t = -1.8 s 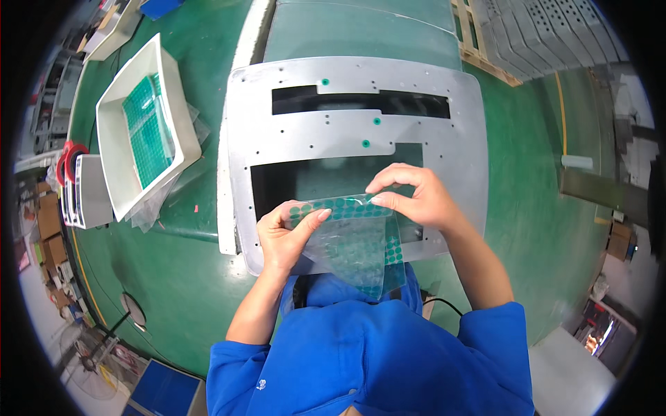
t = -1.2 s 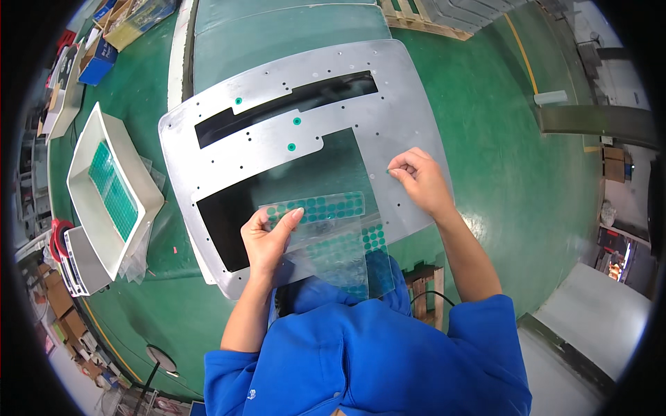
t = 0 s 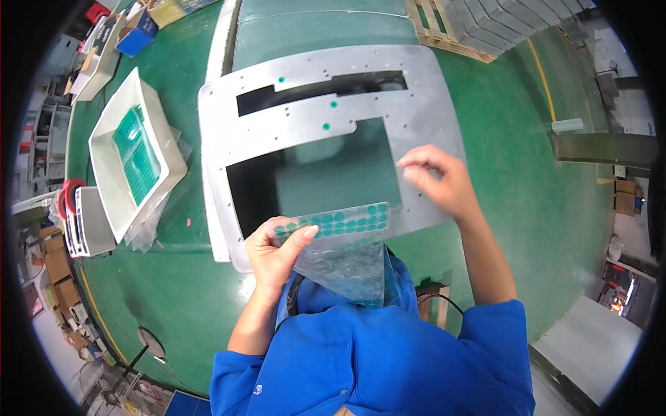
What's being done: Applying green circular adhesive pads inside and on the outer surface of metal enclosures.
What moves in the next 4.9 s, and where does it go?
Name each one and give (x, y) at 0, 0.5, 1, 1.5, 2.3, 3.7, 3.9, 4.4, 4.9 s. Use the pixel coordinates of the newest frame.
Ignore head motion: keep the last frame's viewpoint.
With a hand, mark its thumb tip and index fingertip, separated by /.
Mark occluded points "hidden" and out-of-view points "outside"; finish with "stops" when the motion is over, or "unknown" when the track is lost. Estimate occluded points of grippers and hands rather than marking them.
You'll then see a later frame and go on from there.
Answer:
clear plastic bag with green pad sheets: (341, 245) (316, 309) (315, 305) (315, 304) (315, 305) (252, 293) stops
green circular adhesive pad: hidden (341, 286) (353, 222) (352, 220) (352, 220) (349, 225) stops
green circular adhesive pad: hidden hidden hidden hidden hidden (235, 238) (229, 208) (230, 204) (226, 208)
left hand: (311, 230)/(300, 227) (295, 290)/(288, 286) (290, 287)/(285, 286) (291, 287)/(285, 286) (290, 287)/(286, 286) (220, 282)/(217, 281) (220, 283)/(218, 283) (223, 282)/(220, 281) (227, 281)/(224, 281)
right hand: (402, 183)/(405, 169) (350, 284)/(350, 282) (361, 218)/(361, 216) (360, 215)/(361, 215) (361, 214)/(361, 215) (260, 223)/(259, 220) (250, 195)/(251, 191) (249, 192)/(251, 187) (244, 194)/(248, 190)

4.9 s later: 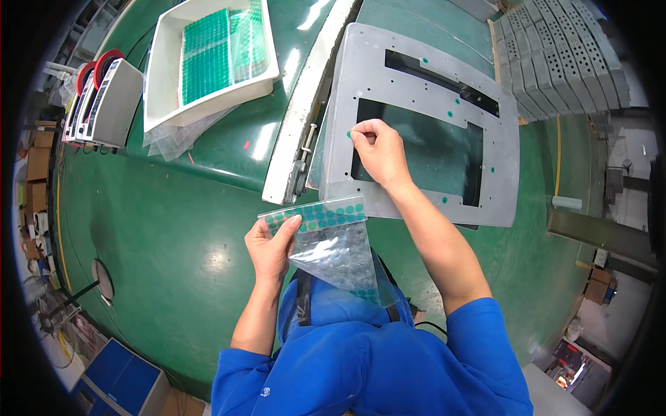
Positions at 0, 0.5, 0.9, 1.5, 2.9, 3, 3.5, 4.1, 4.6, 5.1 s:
clear plastic bag with green pad sheets: (328, 241) (327, 247) (323, 252) (346, 254) (355, 264) (356, 264) (361, 263) (365, 260) stops
left hand: (295, 218)/(289, 217) (288, 221)/(280, 222) (283, 223)/(274, 223) (316, 225)/(306, 225) (329, 237)/(321, 235) (329, 236)/(321, 235) (335, 235)/(327, 234) (340, 232)/(331, 231) (343, 230)/(335, 227) (343, 230)/(336, 227)
right hand: (354, 134)/(356, 133) (340, 133)/(354, 123) (392, 155)/(393, 153) (442, 200)/(443, 199) stops

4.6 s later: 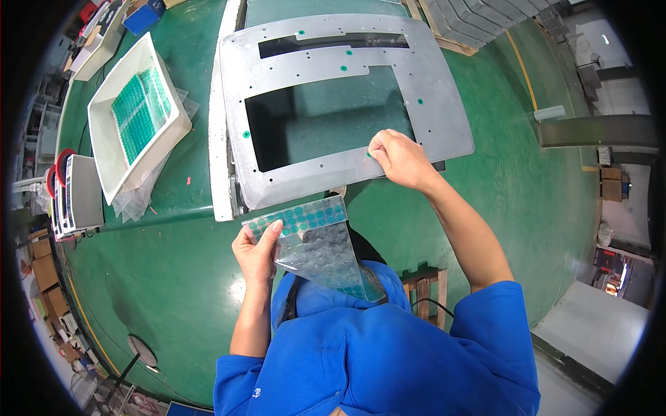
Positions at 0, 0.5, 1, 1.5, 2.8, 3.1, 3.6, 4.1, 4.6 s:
clear plastic bag with green pad sheets: (312, 241) (312, 241) (315, 239) hidden (285, 256) (276, 231) outside hidden hidden
gray metal enclosure: (339, 98) (339, 98) (339, 98) (339, 98) (339, 98) (339, 98) outside outside outside
right hand: (377, 150)/(378, 150) (376, 155)/(378, 154) (376, 151)/(378, 151) (376, 152)/(377, 151) (371, 151)/(369, 144) (366, 152)/(368, 146) outside outside (367, 415)/(364, 414)

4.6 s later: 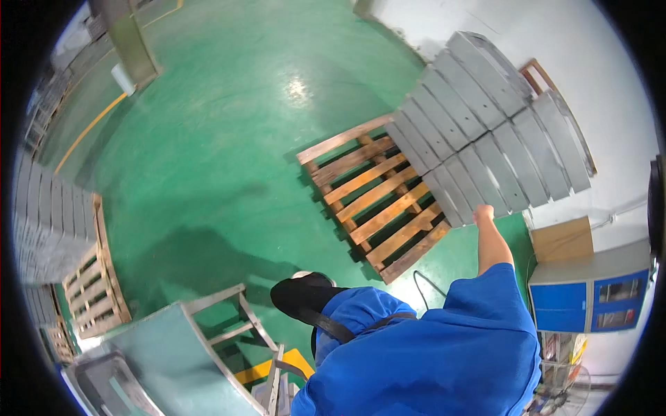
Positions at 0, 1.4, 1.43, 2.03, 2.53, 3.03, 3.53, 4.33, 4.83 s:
clear plastic bag with green pad sheets: hidden (267, 335) (278, 358) outside outside (183, 407) (189, 406) (198, 404) (199, 402)
gray metal enclosure: hidden hidden hidden (170, 372) (186, 383) stops
green circular adhesive pad: hidden hidden hidden hidden hidden hidden (166, 410) (150, 372) (151, 372)
left hand: (124, 390)/(112, 385) (274, 370)/(270, 369) (285, 387)/(281, 386) outside outside (182, 412)/(189, 414) (186, 408)/(191, 410) (200, 413)/(207, 415) (200, 412)/(208, 414)

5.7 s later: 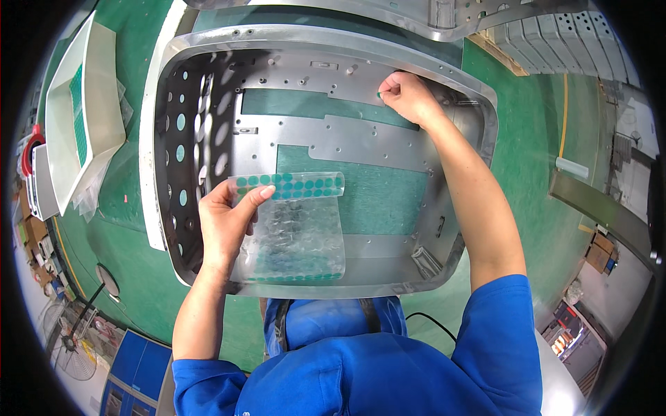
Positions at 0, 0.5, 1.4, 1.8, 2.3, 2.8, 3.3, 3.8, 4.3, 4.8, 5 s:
clear plastic bag with green pad sheets: (293, 219) (294, 222) (304, 227) (301, 256) (286, 253) (286, 260) (284, 260) (291, 257) (308, 255) (295, 254) (291, 258)
green circular adhesive pad: hidden hidden hidden (300, 218) (334, 133) (335, 124) (333, 125) stops
green circular adhesive pad: hidden hidden hidden hidden hidden hidden hidden hidden (297, 226) (342, 149) (340, 147)
left hand: (269, 189)/(257, 196) (274, 191)/(254, 206) (272, 215)/(269, 209) (280, 232)/(272, 231) (263, 225)/(255, 234) (260, 240)/(250, 246) (258, 236)/(248, 248) (261, 242)/(255, 238) (290, 234)/(282, 233) (266, 230)/(258, 232) (262, 236)/(254, 238)
right hand: (383, 96)/(384, 92) (399, 107)/(385, 89) (334, 192)/(328, 164) (311, 224)/(308, 216) (334, 137)/(336, 134) (342, 124)/(340, 123) (337, 126)/(339, 120) (296, 227)/(288, 207) (311, 224)/(309, 221) (347, 151)/(348, 148) (349, 149)/(349, 147)

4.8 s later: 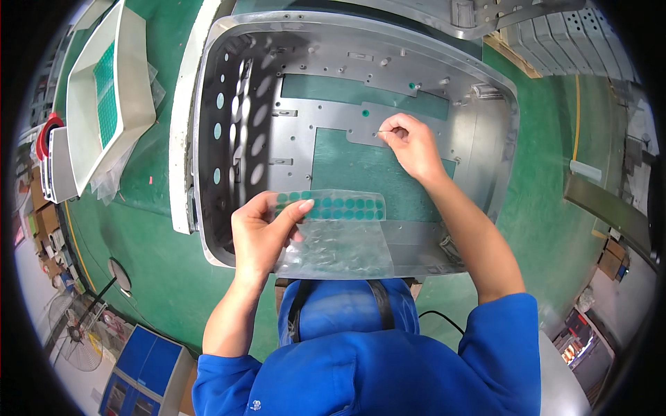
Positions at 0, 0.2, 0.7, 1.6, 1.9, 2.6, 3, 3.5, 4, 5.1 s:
clear plastic bag with green pad sheets: (335, 229) (331, 233) (332, 235) (333, 235) (332, 234) (283, 344) (291, 317) (311, 285) (329, 285) (329, 282)
green circular adhesive pad: hidden hidden hidden hidden hidden hidden (263, 287) (288, 238) (300, 170) (295, 172)
left hand: (308, 204)/(298, 208) (303, 210)/(293, 214) (304, 210)/(293, 216) (305, 209)/(295, 216) (304, 209)/(293, 216) (248, 339)/(252, 335) (262, 294)/(266, 290) (283, 268)/(285, 275) (302, 277)/(303, 281) (302, 276)/(300, 279)
right hand: (381, 136)/(382, 134) (381, 137)/(381, 135) (380, 136)/(380, 136) (377, 137)/(380, 133) (373, 135)/(381, 125) (296, 331)/(289, 317) (275, 289)/(270, 282) (296, 233)/(296, 227) (308, 167)/(307, 165) (301, 170)/(301, 163)

